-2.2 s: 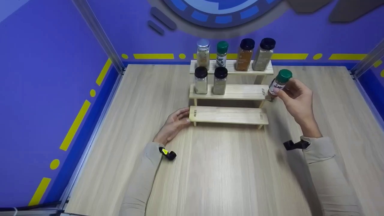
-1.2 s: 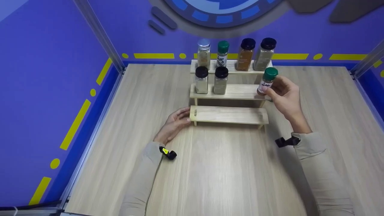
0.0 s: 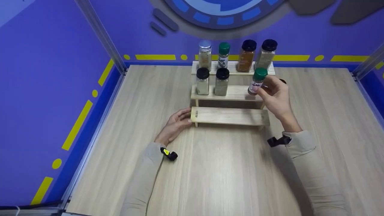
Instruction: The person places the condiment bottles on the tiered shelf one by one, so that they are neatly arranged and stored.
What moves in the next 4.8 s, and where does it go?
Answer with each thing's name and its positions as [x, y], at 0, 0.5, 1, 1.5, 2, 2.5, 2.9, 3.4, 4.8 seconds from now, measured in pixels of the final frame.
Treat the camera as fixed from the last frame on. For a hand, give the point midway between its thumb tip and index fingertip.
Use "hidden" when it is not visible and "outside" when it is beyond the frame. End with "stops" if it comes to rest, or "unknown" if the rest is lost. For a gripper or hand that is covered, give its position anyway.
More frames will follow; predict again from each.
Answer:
small green-capped jar of reddish spice: [257, 82] [253, 81] [249, 80] [245, 81] stops
right hand: [256, 85] [253, 84] [249, 84] [246, 85] [244, 86] [244, 87] [246, 86] [256, 83] [287, 76]

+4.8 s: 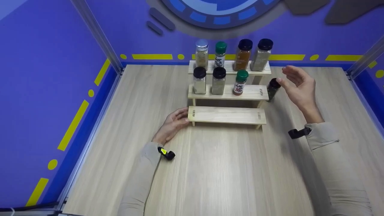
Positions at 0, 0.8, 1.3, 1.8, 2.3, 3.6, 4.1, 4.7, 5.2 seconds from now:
black-capped jar of dark herbs: [273, 89] [273, 89] [273, 89] [273, 88] [273, 88] [278, 86] [283, 86] stops
right hand: [283, 75] [282, 81] [280, 86] [276, 91] [274, 92] [278, 89] [283, 89] [287, 88] [287, 86]

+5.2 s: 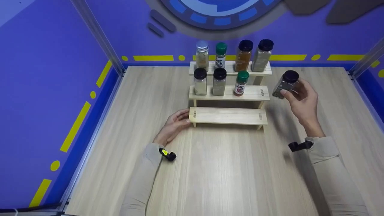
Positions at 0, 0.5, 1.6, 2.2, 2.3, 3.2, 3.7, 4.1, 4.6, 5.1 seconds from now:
black-capped jar of dark herbs: [285, 85] [281, 83] [272, 83] [268, 84] [267, 84] [262, 83] stops
right hand: [288, 87] [284, 84] [277, 83] [272, 83] [272, 83] [267, 83] stops

